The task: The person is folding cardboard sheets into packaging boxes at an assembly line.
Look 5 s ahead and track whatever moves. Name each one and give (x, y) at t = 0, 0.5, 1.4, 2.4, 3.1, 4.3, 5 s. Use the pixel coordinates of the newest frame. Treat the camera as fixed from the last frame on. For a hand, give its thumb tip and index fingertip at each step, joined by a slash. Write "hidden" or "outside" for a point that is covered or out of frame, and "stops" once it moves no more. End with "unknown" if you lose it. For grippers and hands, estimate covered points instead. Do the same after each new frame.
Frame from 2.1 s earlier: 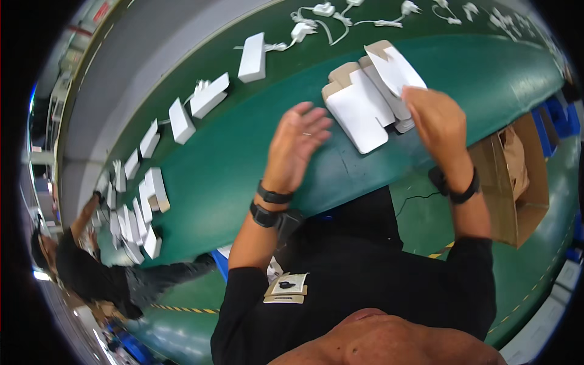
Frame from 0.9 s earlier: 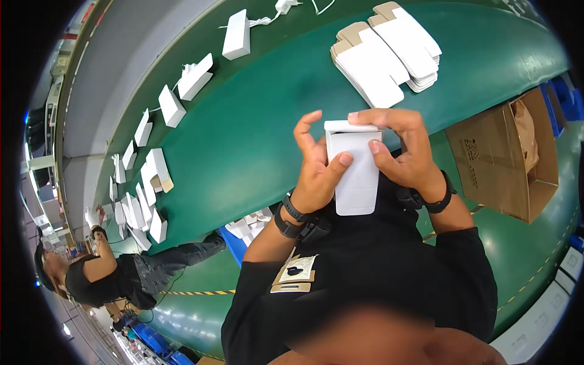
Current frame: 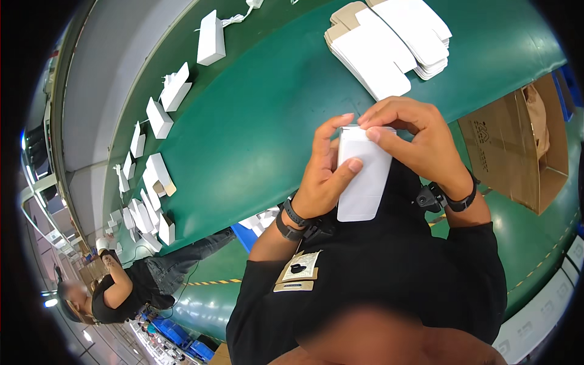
white cardboard box: (363, 172) (313, 84) (186, 75) stops
white cardboard box: (415, 26) (415, 26) (320, 142) (358, 176) (370, 169) (239, 19) (239, 19)
white cardboard box: hidden hidden (420, 27) (420, 27) (420, 27) (422, 24) (353, 162)
left hand: (361, 161)/(345, 112) (285, 56)/(282, 50) (258, 164)/(321, 114) (346, 163)/(324, 107) (364, 164)/(346, 111) (259, 58)/(273, 47) (346, 203)/(322, 114)
right hand: (374, 136)/(368, 125) (407, 73)/(399, 42) (339, 207)/(322, 197) (385, 151)/(376, 135) (385, 134)/(376, 126) (453, 82)/(441, 56) (378, 176)/(379, 138)

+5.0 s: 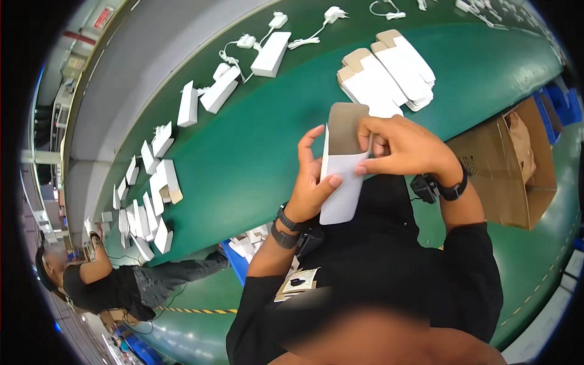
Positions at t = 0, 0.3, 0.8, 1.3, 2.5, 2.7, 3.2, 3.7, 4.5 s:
white cardboard box: (345, 170) (350, 176) (357, 171) (372, 149) (285, 33) stops
white cardboard box: (405, 64) (405, 64) (405, 64) (405, 64) (389, 94) (349, 134) (377, 164) (392, 161) (399, 160)
left hand: (341, 180)/(325, 126) (343, 170)/(330, 133) (355, 166)/(326, 121) (362, 144)/(352, 116) (327, 125)/(331, 108) (316, 127)/(360, 108) (375, 166)/(357, 118) (382, 148)/(359, 111) (394, 154)/(379, 113)
right hand: (364, 168)/(365, 142) (362, 154)/(355, 128) (368, 142)/(361, 134) (381, 134)/(371, 124) (439, 122)/(427, 107) (386, 175)/(377, 169) (402, 156)/(396, 133) (410, 138)/(402, 117) (417, 131)/(407, 125)

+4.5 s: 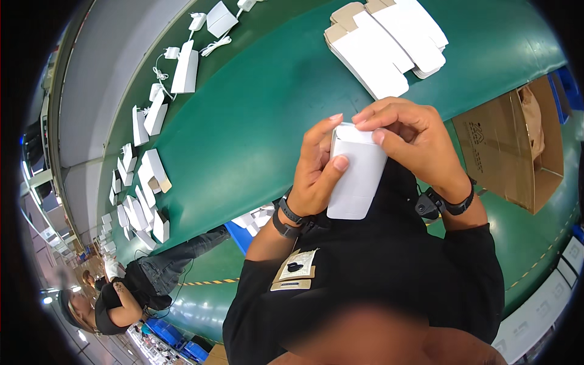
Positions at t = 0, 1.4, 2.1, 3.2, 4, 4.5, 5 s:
white cardboard box: (355, 171) (365, 153) (359, 176) (353, 161) (208, 45) stops
white cardboard box: (411, 31) (411, 31) (411, 31) (411, 31) (388, 41) (315, 171) (349, 182)
left hand: (349, 163)/(332, 113) (345, 124)/(345, 101) (338, 152)/(336, 127) (327, 115)/(337, 103) (236, 106)/(255, 84) (274, 225)/(316, 149) (340, 187)/(329, 131)
right hand: (378, 136)/(365, 129) (390, 133)/(377, 112) (373, 144)/(374, 126) (377, 127)/(368, 109) (419, 103)/(411, 93) (321, 168)/(324, 132) (371, 167)/(359, 142)

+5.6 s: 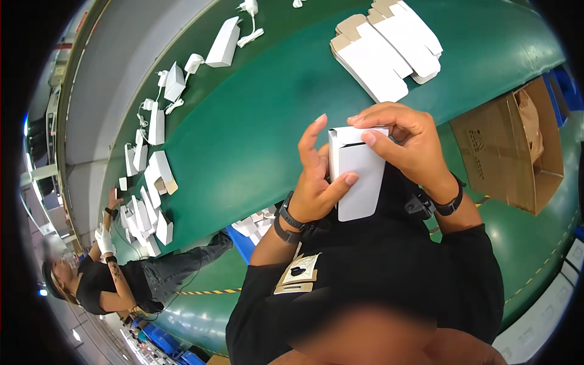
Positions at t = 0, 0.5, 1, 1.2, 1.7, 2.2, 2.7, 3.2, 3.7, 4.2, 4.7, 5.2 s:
white cardboard box: (357, 172) (364, 157) (264, 46) (242, 44) (221, 45) stops
white cardboard box: (408, 36) (408, 36) (408, 36) (408, 43) (302, 128) (342, 152) (339, 153) (333, 154) (340, 157) (339, 151) (360, 130) (270, 65)
left hand: (353, 172)/(317, 113) (345, 146)/(340, 110) (238, 56)/(241, 54) (236, 57)/(241, 57) (266, 122)/(328, 89) (338, 168)/(305, 109) (335, 164)/(296, 98) (337, 151)/(302, 105) (347, 159)/(313, 105) (348, 158)/(320, 104) (355, 130)/(343, 98) (241, 58)/(245, 58)
right hand: (368, 136)/(360, 128) (371, 138)/(364, 120) (429, 92)/(421, 67) (432, 86)/(425, 68) (351, 183)/(335, 167) (353, 142)/(355, 117) (367, 143)/(367, 114) (352, 139)/(345, 121) (350, 130)/(342, 120) (349, 124)/(346, 116) (368, 118)/(360, 104) (399, 81)/(389, 47)

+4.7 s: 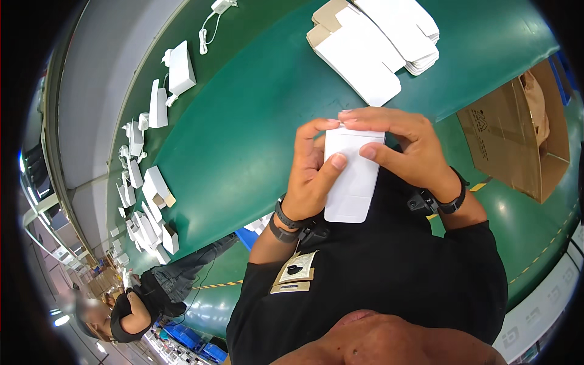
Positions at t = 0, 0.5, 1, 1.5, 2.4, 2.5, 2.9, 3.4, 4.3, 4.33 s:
white cardboard box: (351, 173) (238, 76) (136, 185) stops
white cardboard box: (401, 24) (401, 24) (374, 28) (310, 232) (307, 248) (311, 248) (325, 248) (348, 225) (144, 191) (144, 191)
white cardboard box: hidden hidden hidden (401, 28) (401, 28) (401, 28) (401, 28) (401, 28) (359, 67) (338, 89)
left hand: (347, 159)/(330, 117) (209, 71)/(215, 68) (209, 108)/(221, 93) (295, 246)/(327, 174) (314, 206)/(279, 153) (323, 209)/(284, 156) (333, 209)/(295, 155) (324, 180)/(321, 145) (219, 120)/(218, 105) (235, 119)/(236, 102)
right hand: (363, 145)/(351, 127) (402, 84)/(388, 43) (419, 83)/(405, 61) (333, 213)/(339, 192) (337, 199)/(327, 179) (335, 196)/(328, 182) (346, 184)/(339, 175) (360, 188)/(344, 162) (417, 139)/(404, 124) (393, 166)/(378, 154)

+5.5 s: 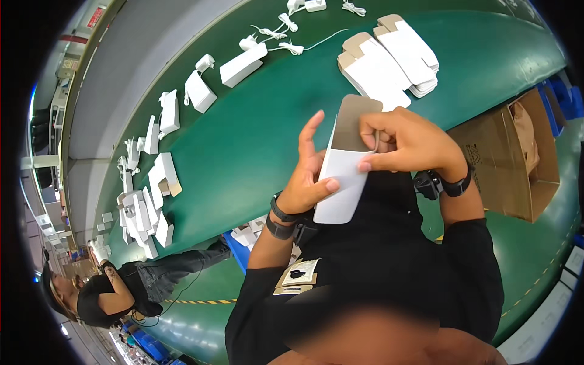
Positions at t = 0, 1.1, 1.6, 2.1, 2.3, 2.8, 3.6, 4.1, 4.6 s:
white cardboard box: (347, 166) (363, 173) (364, 172) (366, 169) (366, 169) (371, 164) (375, 139) (256, 42) (256, 45)
left hand: (336, 180)/(321, 115) (365, 172)/(328, 121) (367, 171)/(333, 120) (368, 169)/(339, 121) (368, 166)/(342, 121) (370, 165)/(348, 119) (360, 132)/(357, 115) (236, 53)/(239, 54) (283, 107)/(287, 95)
right hand: (366, 164)/(375, 142) (375, 146)/(370, 142) (371, 157)/(360, 141) (378, 143)/(366, 131) (376, 139)/(366, 131) (377, 135)/(368, 129) (381, 138)/(375, 120) (420, 86)/(412, 61) (409, 86)/(406, 80)

